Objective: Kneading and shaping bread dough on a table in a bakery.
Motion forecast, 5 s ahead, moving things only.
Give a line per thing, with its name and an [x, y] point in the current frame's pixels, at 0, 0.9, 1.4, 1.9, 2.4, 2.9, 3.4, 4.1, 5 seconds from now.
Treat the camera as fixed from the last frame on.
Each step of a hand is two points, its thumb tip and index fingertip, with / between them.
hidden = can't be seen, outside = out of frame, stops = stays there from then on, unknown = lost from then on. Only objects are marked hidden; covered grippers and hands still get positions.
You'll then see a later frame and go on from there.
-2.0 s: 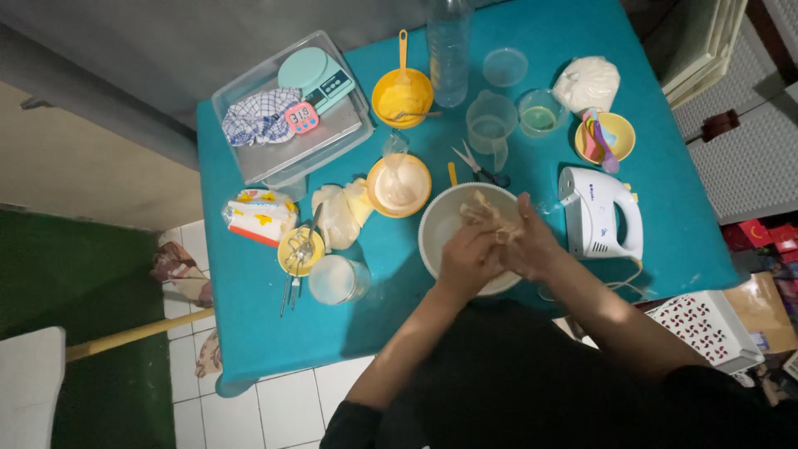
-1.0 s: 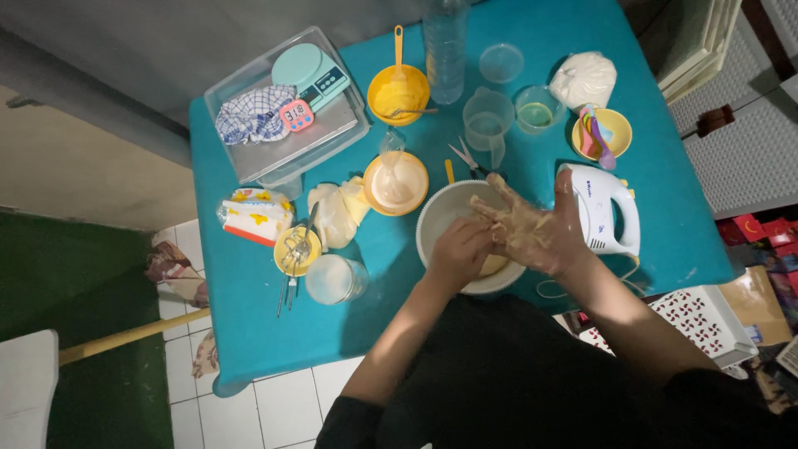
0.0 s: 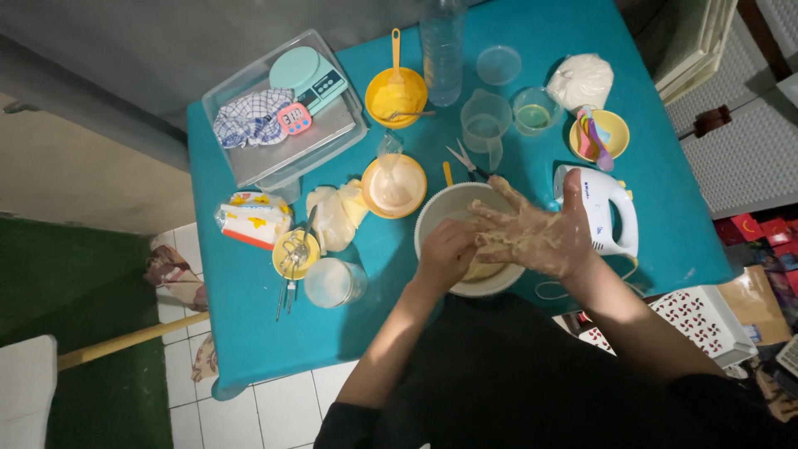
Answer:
left hand: [476, 244]/[477, 237] [501, 246]/[495, 239] [500, 237]/[496, 228] [465, 225]/[456, 219] [494, 255]/[483, 242] [481, 250]/[477, 249] [473, 219]/[476, 223] [481, 231]/[482, 227] [519, 248]/[506, 241]
right hand: [577, 169]/[490, 180] [567, 172]/[483, 181] [554, 172]/[479, 180] [590, 168]/[514, 165] [594, 171]/[504, 177] [581, 169]/[497, 179] [565, 176]/[489, 181] [585, 161]/[496, 167] [570, 166]/[483, 176]

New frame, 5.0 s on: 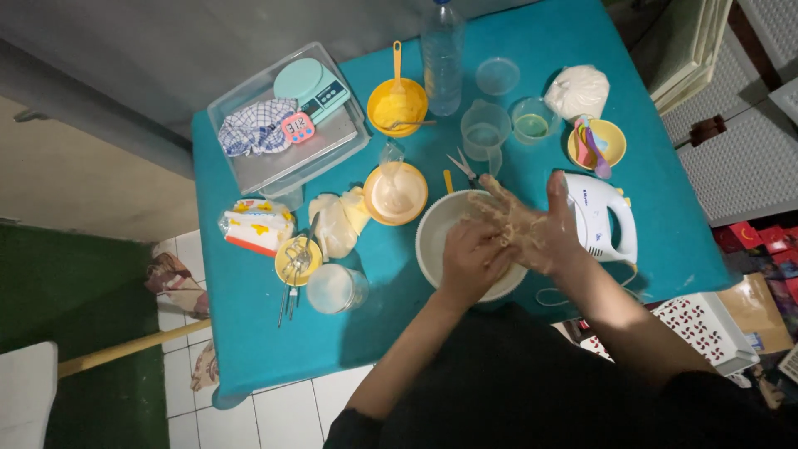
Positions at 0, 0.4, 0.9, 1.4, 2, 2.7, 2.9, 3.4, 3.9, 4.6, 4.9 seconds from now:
left hand: [516, 250]/[503, 243] [529, 255]/[528, 244] [492, 233]/[486, 226] [484, 249]/[471, 246] [465, 251]/[459, 243] [499, 248]/[493, 237] [501, 243]/[495, 232] [507, 237]/[497, 227] [512, 245]/[511, 231] [478, 237]/[470, 219] [475, 234]/[470, 224]
right hand: [566, 171]/[482, 181] [559, 175]/[476, 179] [548, 188]/[476, 184] [609, 173]/[501, 170] [594, 162]/[494, 169] [563, 171]/[476, 179] [552, 180]/[472, 181] [549, 181]/[473, 179] [543, 181]/[470, 183] [535, 235]/[497, 197] [530, 220]/[490, 199]

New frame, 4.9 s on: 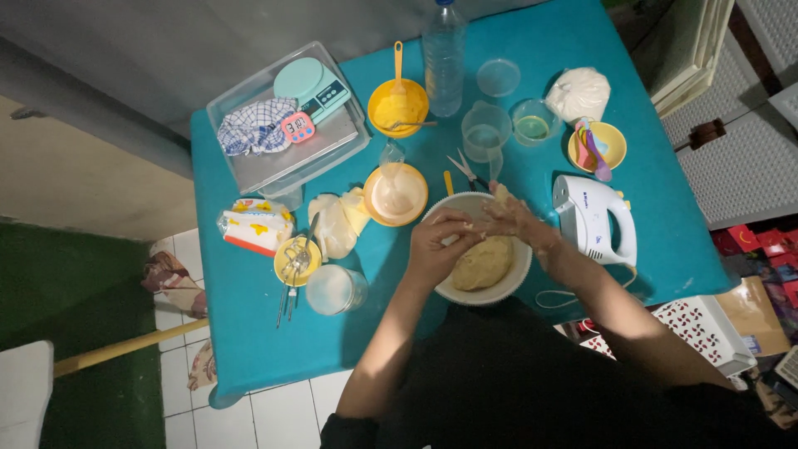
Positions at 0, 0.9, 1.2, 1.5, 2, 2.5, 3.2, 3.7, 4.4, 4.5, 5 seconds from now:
left hand: [479, 238]/[474, 228] [482, 230]/[478, 227] [481, 234]/[472, 209] [492, 232]/[493, 220] [476, 231]/[482, 218] [476, 231]/[476, 222] [505, 270]/[503, 245] [518, 270]/[519, 252] [481, 235]/[479, 225] [495, 247]/[495, 234] [484, 249]/[480, 238]
right hand: [535, 225]/[493, 202] [599, 188]/[498, 190] [594, 223]/[499, 213] [556, 228]/[480, 212] [503, 285]/[476, 219] [492, 305]/[471, 224] [503, 262]/[507, 209] [512, 260]/[514, 207] [491, 249]/[498, 189] [478, 249]/[492, 186] [494, 254]/[501, 188]

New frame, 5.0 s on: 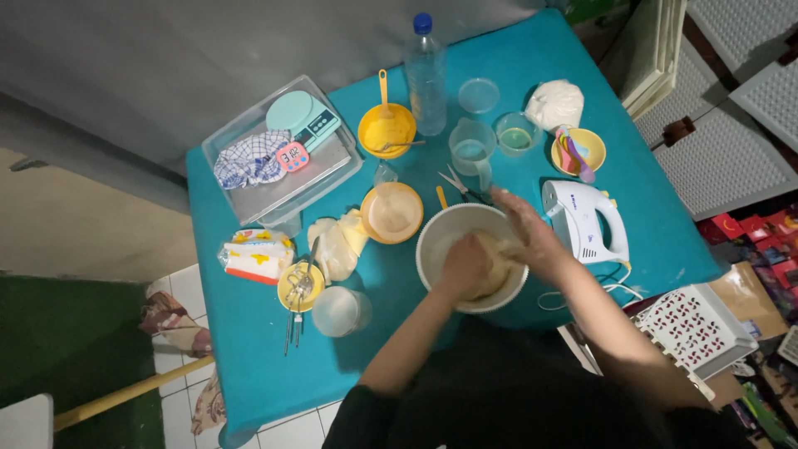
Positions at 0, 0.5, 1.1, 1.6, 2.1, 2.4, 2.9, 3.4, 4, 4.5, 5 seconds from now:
left hand: [484, 258]/[479, 248] [490, 260]/[487, 254] [461, 230]/[464, 218] [490, 236]/[490, 221] [489, 225]/[489, 219] [499, 228]/[498, 222] [511, 245]/[508, 230] [528, 269]/[522, 258] [499, 268]/[487, 256] [461, 208]/[466, 193] [484, 229]/[488, 203]
right hand: [499, 256]/[497, 195] [603, 177]/[521, 172] [582, 180]/[496, 181] [574, 183]/[486, 187] [582, 181]/[493, 181] [551, 200]/[486, 190] [545, 190]/[473, 201] [562, 175]/[488, 175] [470, 270]/[469, 213] [482, 280]/[471, 233] [485, 290]/[470, 251]

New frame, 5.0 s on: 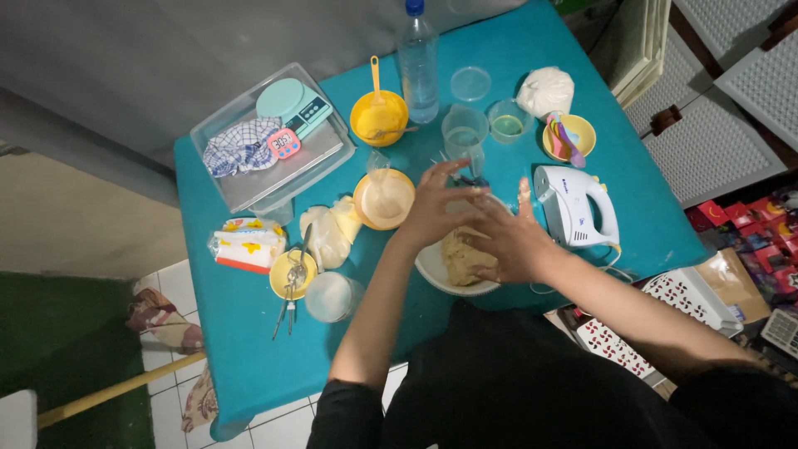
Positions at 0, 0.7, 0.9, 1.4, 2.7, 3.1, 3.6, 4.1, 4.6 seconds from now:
pale yellow bread dough: [466, 257] [470, 260] [473, 255] [482, 246] [483, 252] [492, 256] [513, 278] [510, 254] [497, 255]
white mixing bowl: [464, 242] [467, 245] [468, 245] [471, 244] [479, 253] [487, 265] [500, 274] [490, 269] [487, 270]
left hand: [477, 212]/[481, 186] [487, 222]/[487, 213] [478, 197]/[480, 192] [474, 208]/[475, 203] [443, 231]/[460, 213] [451, 207]/[466, 195] [444, 204]/[462, 206] [436, 201]/[452, 204] [445, 187]/[451, 176]
right hand: [478, 275]/[463, 236] [479, 289]/[463, 256] [483, 283]/[468, 252] [480, 285]/[465, 257] [488, 276]/[477, 261] [488, 289]/[460, 265] [502, 303]/[476, 296] [509, 254]/[480, 245] [488, 288]/[464, 278]

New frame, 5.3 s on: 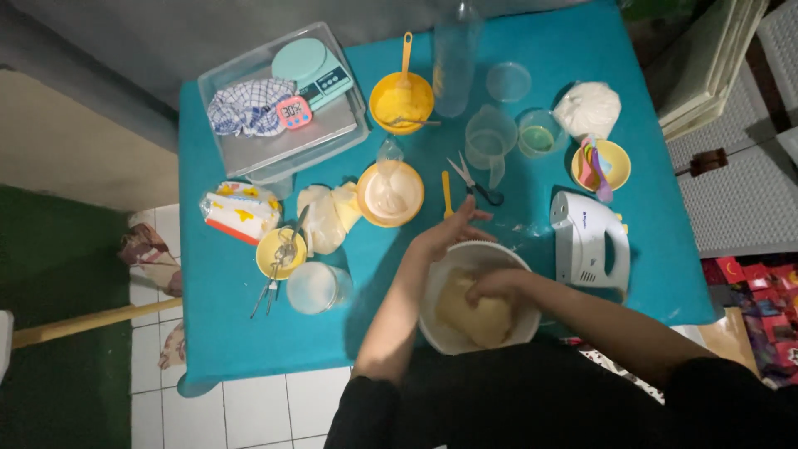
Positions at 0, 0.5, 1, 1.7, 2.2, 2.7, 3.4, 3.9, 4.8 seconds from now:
pale yellow bread dough: [475, 309] [518, 282] [480, 273] [487, 247] [477, 225] [475, 247] [493, 230] [440, 178] [538, 247]
white mixing bowl: [479, 299] [469, 280] [460, 273] stops
left hand: [469, 193]/[492, 214] [454, 176]/[479, 202] [415, 219]/[478, 202] [411, 211]/[478, 208] [417, 187]/[473, 176] [386, 181]/[408, 171] [359, 206]/[386, 146] [393, 172]/[427, 149] [442, 254]/[480, 170]
right hand: [472, 302]/[463, 273] [552, 270]/[513, 236] [515, 339]/[481, 307] [471, 251]/[465, 200] [468, 291]/[489, 240] [501, 264]/[492, 241] [541, 167]/[512, 181] [478, 202]/[483, 142] [557, 224]/[560, 186]

